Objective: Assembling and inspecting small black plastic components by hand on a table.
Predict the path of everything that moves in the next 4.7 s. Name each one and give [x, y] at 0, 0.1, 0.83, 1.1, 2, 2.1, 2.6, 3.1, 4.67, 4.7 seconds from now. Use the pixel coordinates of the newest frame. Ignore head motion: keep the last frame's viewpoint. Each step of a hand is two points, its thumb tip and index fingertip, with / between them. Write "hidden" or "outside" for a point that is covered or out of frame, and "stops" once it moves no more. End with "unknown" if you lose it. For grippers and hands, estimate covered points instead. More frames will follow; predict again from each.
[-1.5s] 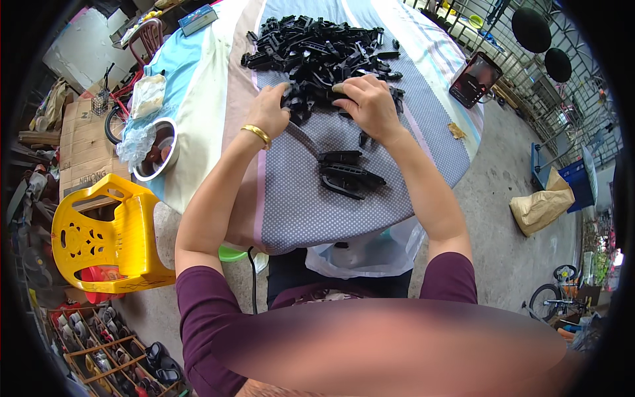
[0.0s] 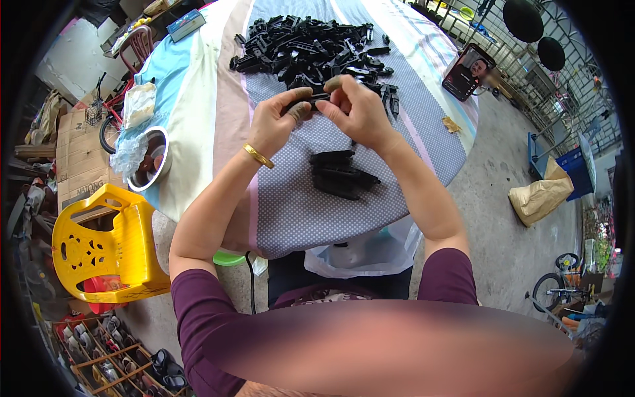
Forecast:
black plastic clip: [316, 98] [319, 101] [339, 149] [336, 155] [336, 155] [336, 155] [336, 155] [336, 155] hidden hidden
black plastic clip: hidden hidden hidden [291, 104] [311, 96] [308, 97] [320, 102] [316, 113] [324, 145] [324, 145]
left hand: [305, 107]/[310, 92] [305, 107]/[309, 90] [331, 149]/[334, 130] [303, 96]/[287, 77] [312, 109]/[312, 92] [310, 109]/[308, 92] [309, 106]/[309, 92] [310, 117]/[315, 102] [315, 108]/[314, 82] [317, 109]/[316, 83]
right hand: [320, 103]/[330, 90] [318, 110]/[323, 84] [349, 132]/[356, 122] [343, 130]/[332, 111] [319, 103]/[320, 89] [317, 107]/[318, 94] [315, 110]/[319, 88] [334, 87]/[329, 77] [326, 114]/[327, 88] [326, 120]/[323, 94]

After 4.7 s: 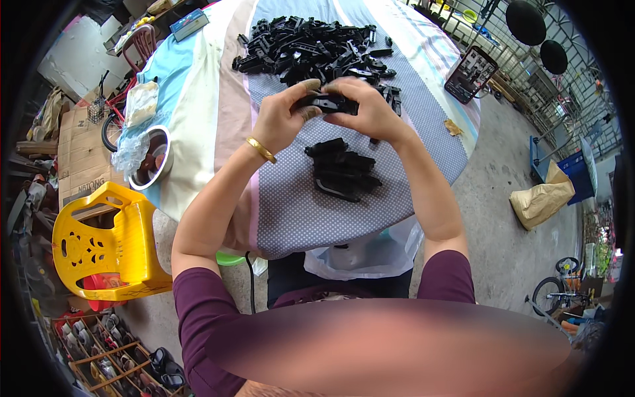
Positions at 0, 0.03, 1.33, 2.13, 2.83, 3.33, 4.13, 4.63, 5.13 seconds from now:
black plastic clip: [327, 103] [327, 104] [345, 154] [345, 154] [345, 154] [345, 154] [345, 154] hidden hidden
black plastic clip: hidden hidden [299, 77] [315, 97] [323, 105] hidden hidden hidden hidden
black plastic clip: hidden hidden hidden hidden hidden [364, 119] [323, 101] [317, 106] [326, 99]
left hand: [316, 109]/[315, 84] [318, 111]/[317, 84] [301, 86]/[302, 82] [311, 107]/[309, 93] [308, 113]/[316, 93] [340, 113]/[342, 107] [309, 96]/[315, 102] [318, 108]/[321, 107] [316, 109]/[316, 93]
right hand: [327, 116]/[328, 89] [327, 122]/[324, 96] [335, 93]/[339, 75] [321, 100]/[325, 94] [326, 119]/[328, 101] [369, 128]/[358, 117] [329, 107]/[332, 91] [318, 114]/[309, 91] [331, 114]/[328, 89]

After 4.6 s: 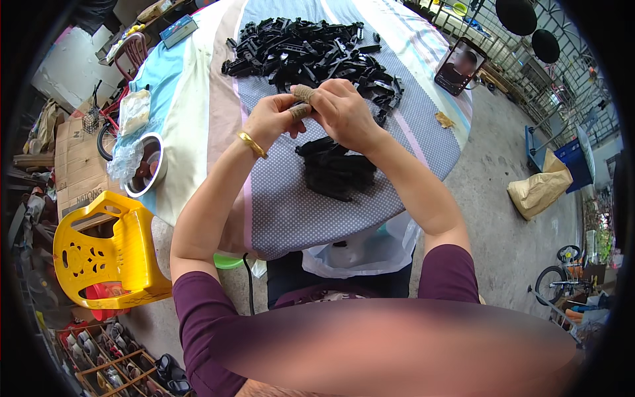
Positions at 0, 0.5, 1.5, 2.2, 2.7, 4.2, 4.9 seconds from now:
black plastic clip: hidden hidden [355, 81] [313, 98] [318, 95] hidden hidden
left hand: [307, 107]/[310, 106] [305, 108]/[304, 92] [329, 78]/[321, 71] [301, 87]/[310, 85] [306, 108]/[307, 94] [296, 77]/[301, 75] [309, 102]/[306, 88]
right hand: [307, 113]/[296, 91] [320, 112]/[316, 88] [355, 87]/[357, 75] [325, 102]/[319, 91] [317, 99]/[320, 74] [314, 106]/[311, 93] [316, 107]/[314, 94]

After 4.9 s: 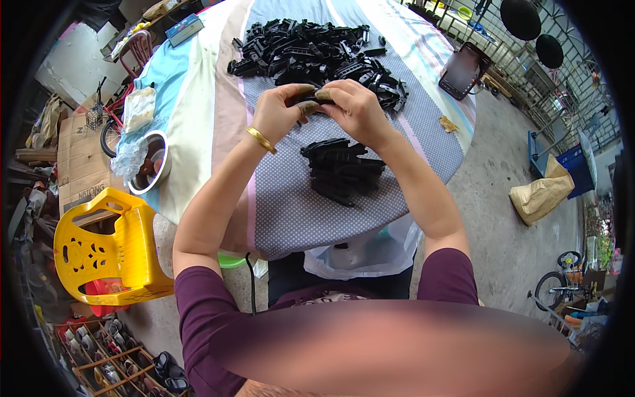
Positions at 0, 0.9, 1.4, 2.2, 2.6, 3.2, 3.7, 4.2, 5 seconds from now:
black plastic clip: [312, 97] [327, 103] hidden hidden hidden hidden hidden hidden hidden
black plastic clip: hidden hidden [328, 96] [313, 95] [310, 99] [314, 104] hidden hidden hidden
black plastic clip: hidden hidden hidden hidden hidden hidden [347, 101] [347, 75] [327, 97]
left hand: [315, 103]/[313, 89] [318, 109]/[323, 92] [309, 91]/[324, 82] [303, 86]/[311, 87] [311, 105]/[314, 92] [319, 118]/[321, 97] [312, 82]/[321, 73] [303, 58]/[299, 55] [308, 91]/[320, 90]
right hand: [322, 109]/[320, 96] [333, 92]/[326, 86] [336, 109]/[339, 98] [322, 103]/[316, 88] [317, 111]/[314, 93] [326, 111]/[328, 100] [345, 111]/[349, 99] [344, 84]/[345, 70] [325, 104]/[321, 89]

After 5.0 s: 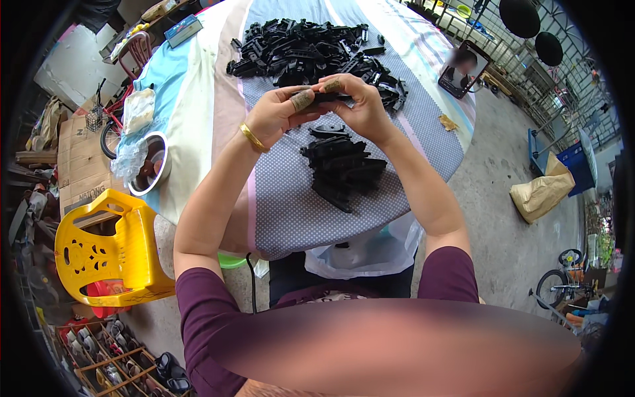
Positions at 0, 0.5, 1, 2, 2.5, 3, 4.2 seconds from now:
bunch of assembled black plastic clips: [341, 169] [341, 169] [341, 169] [341, 169] [341, 169] [341, 169] [347, 183]
black plastic clip: hidden hidden hidden hidden [330, 70] [313, 96] hidden
left hand: [307, 91]/[318, 89] [318, 103]/[314, 87] [320, 107]/[321, 92] [328, 79]/[312, 75] [316, 83]/[311, 75] [310, 105]/[317, 91] [346, 186]/[339, 140]
right hand: [324, 104]/[320, 89] [322, 111]/[317, 86] [331, 94]/[322, 84] [343, 94]/[355, 83] [341, 83]/[341, 71] [327, 103]/[320, 87] [348, 194]/[345, 140]

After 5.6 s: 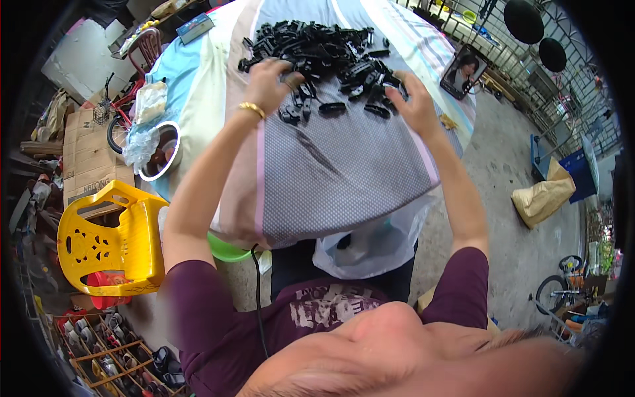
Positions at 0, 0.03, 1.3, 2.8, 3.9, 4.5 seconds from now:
heap of loose black plastic parts: [319, 60] [320, 58] [311, 78] [317, 79] stops
black plastic clip: hidden hidden hidden [371, 131] [361, 157] [359, 150]
left hand: [299, 78]/[287, 65] [285, 68]/[274, 60] [297, 52]/[293, 33] [324, 112]/[329, 98] [340, 158]/[350, 140] [356, 157]/[360, 135]
right hand: [389, 91]/[395, 76] [385, 79]/[393, 68] [298, 58]/[303, 40] [374, 139]/[368, 114] [374, 168]/[375, 159] [369, 161]/[377, 152]

